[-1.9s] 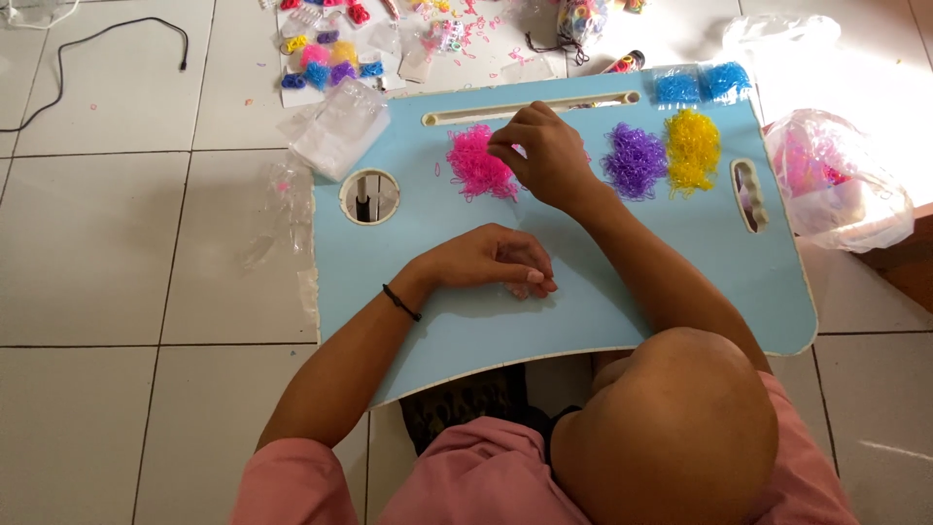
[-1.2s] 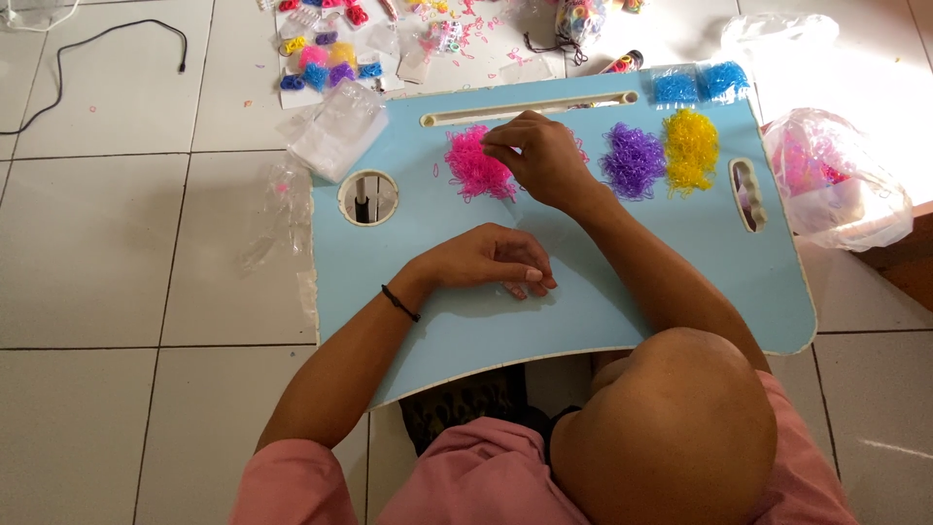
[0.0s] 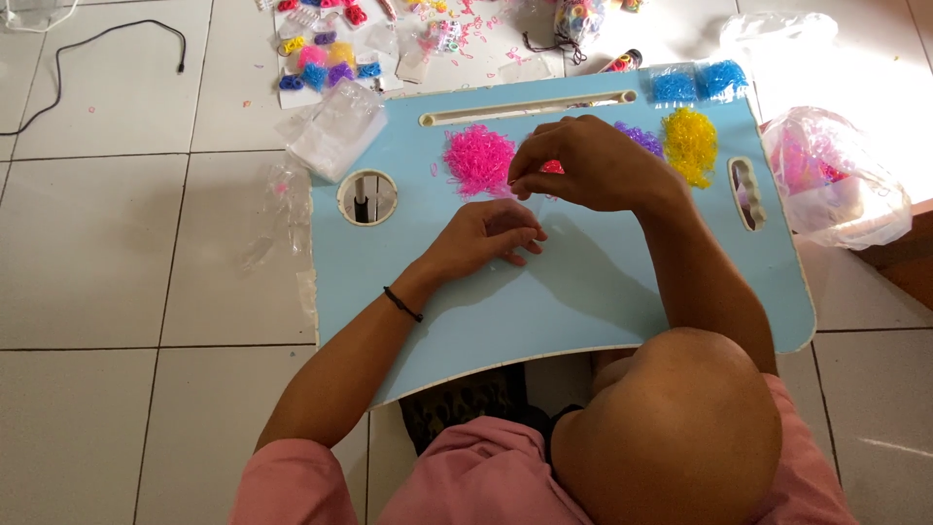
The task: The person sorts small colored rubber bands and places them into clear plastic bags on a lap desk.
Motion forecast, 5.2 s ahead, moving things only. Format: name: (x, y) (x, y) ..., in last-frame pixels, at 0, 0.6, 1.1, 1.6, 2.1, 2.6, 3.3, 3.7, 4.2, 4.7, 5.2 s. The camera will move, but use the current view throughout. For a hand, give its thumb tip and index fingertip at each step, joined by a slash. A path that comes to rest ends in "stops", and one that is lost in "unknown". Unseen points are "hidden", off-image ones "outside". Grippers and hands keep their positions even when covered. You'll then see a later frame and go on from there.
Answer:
small clear plastic bag: (510, 241) (510, 232) (514, 236) (515, 236) (531, 262) (570, 217) (570, 217) (571, 216) (564, 225) stops
pink rubber band: (433, 169) (433, 169) (433, 169) (433, 169) (433, 169) hidden hidden hidden (558, 211) hidden hidden
left hand: (530, 239)/(537, 226) (529, 240)/(538, 228) (530, 245)/(540, 229) (531, 235)/(542, 226) (538, 259)/(549, 250) (489, 173)/(484, 178) (480, 180)/(470, 183) (467, 160)/(468, 163) (551, 213)/(553, 207) (564, 217)/(567, 215) (554, 210)/(556, 207)
right hand: (527, 183)/(508, 181) (521, 200)/(506, 199) (521, 211)/(508, 207) (518, 208)/(506, 112) (513, 247)/(498, 252) (542, 231)/(549, 202) (546, 224)/(547, 205) (546, 223)/(548, 207) (533, 240)/(539, 212) (539, 234)/(540, 209) (537, 233)/(539, 208)

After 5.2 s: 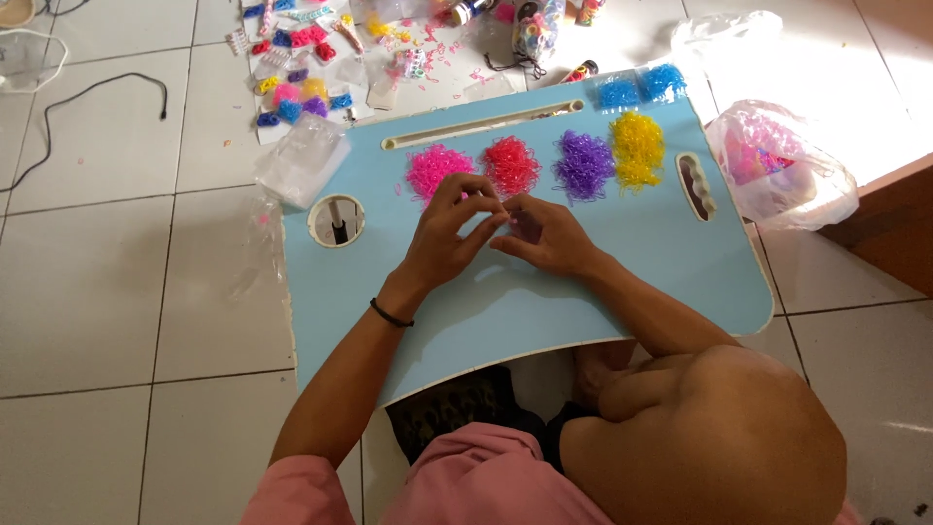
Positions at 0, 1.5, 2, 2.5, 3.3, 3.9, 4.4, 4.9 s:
left hand: (505, 217)/(506, 214) (447, 181)/(448, 178) (466, 186)/(466, 183) (500, 219)/(504, 215) (456, 184)/(451, 180) (441, 173)/(442, 172) (467, 197)/(464, 193) (493, 227)/(498, 222)

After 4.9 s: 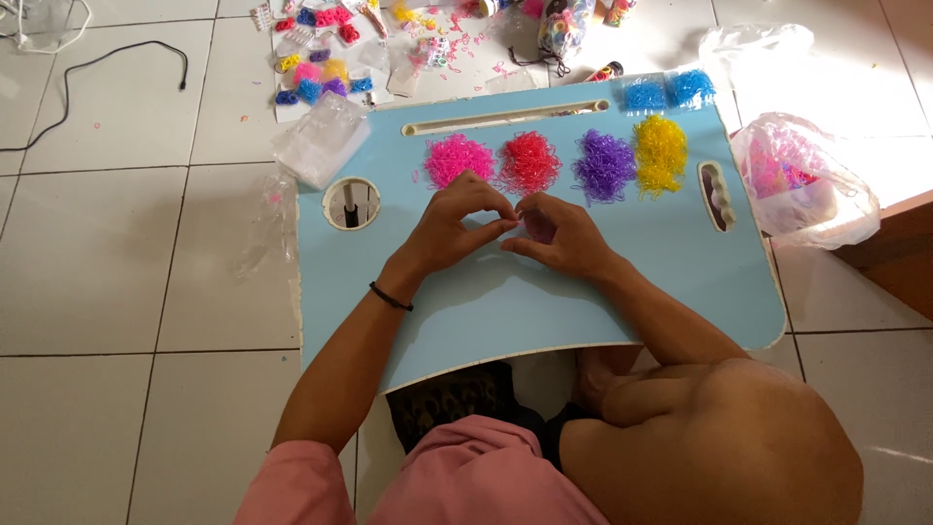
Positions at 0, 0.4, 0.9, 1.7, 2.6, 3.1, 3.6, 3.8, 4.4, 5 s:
small clear plastic bag: (536, 227) (541, 223) (549, 213) (578, 218) (561, 224) (559, 255) (564, 204) (562, 203) (551, 214) (553, 218)
left hand: (512, 223)/(518, 218) (500, 204)/(507, 193) (490, 211)/(487, 208) (516, 205)/(520, 199) (540, 190)/(549, 173) (458, 181)/(454, 166) (458, 181)/(454, 169) (453, 182)/(453, 176) (481, 180)/(481, 180) (531, 212)/(536, 208)
right hand: (508, 244)/(514, 215) (512, 236)/(519, 213) (521, 219)/(531, 200) (578, 173)/(573, 170) (512, 236)/(539, 203) (508, 256)/(541, 228) (529, 201)/(553, 177) (528, 201)/(550, 178) (512, 224)/(533, 195) (513, 228)/(531, 195)

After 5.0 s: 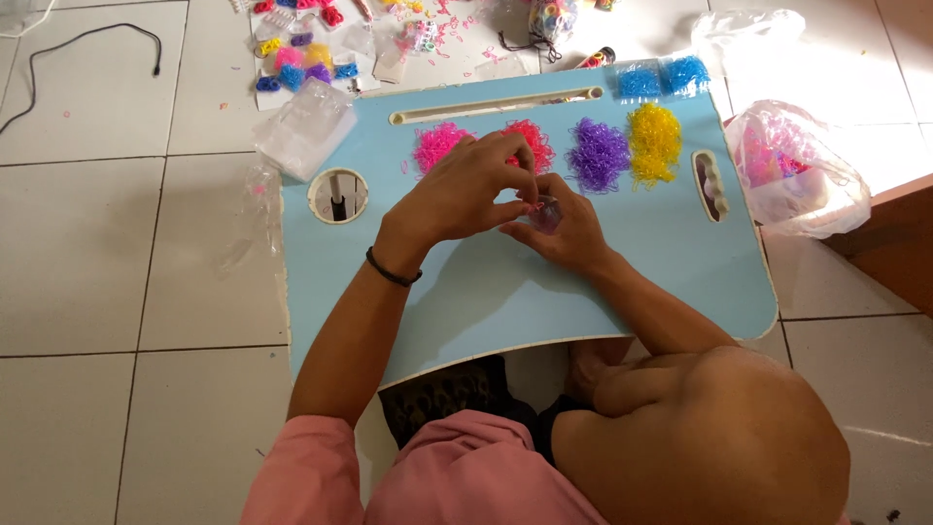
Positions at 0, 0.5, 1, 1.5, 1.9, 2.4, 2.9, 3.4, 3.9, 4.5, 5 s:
left hand: (523, 211)/(528, 208) (518, 205)/(530, 199) (440, 164)/(433, 158) (540, 223)/(553, 213) (540, 213)/(555, 210) (524, 199)/(520, 194) (496, 163)/(498, 154) (427, 157)/(424, 162) (427, 151)/(425, 160) (491, 159)/(487, 157) (526, 194)/(535, 192)

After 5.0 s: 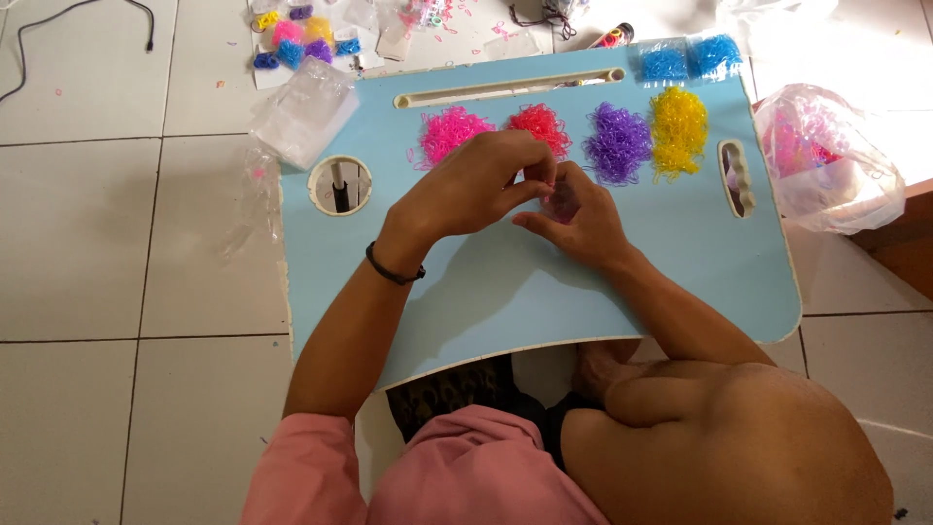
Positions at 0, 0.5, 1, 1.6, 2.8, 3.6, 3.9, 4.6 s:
left hand: (542, 187)/(551, 185) (540, 190)/(562, 178) (539, 190)/(560, 180) (526, 165)/(525, 153) (454, 133)/(456, 141) (451, 139)/(457, 145) (498, 159)/(504, 158) (548, 187)/(563, 180)

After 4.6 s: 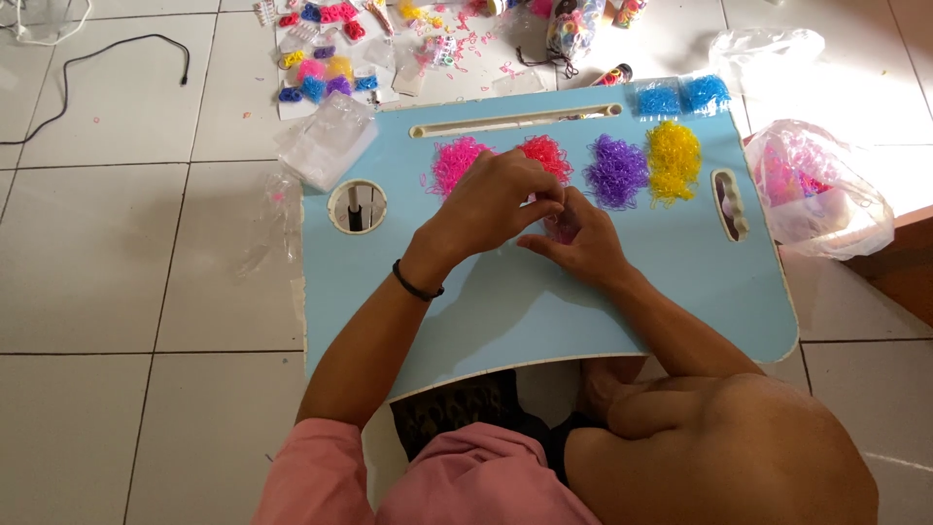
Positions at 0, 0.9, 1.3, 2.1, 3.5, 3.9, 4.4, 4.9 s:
left hand: (552, 208)/(566, 201) (464, 175)/(457, 173) (456, 168)/(453, 177) (475, 167)/(481, 165) (497, 161)/(489, 162) (451, 179)/(451, 186) (451, 163)/(460, 162) (465, 162)/(473, 156)

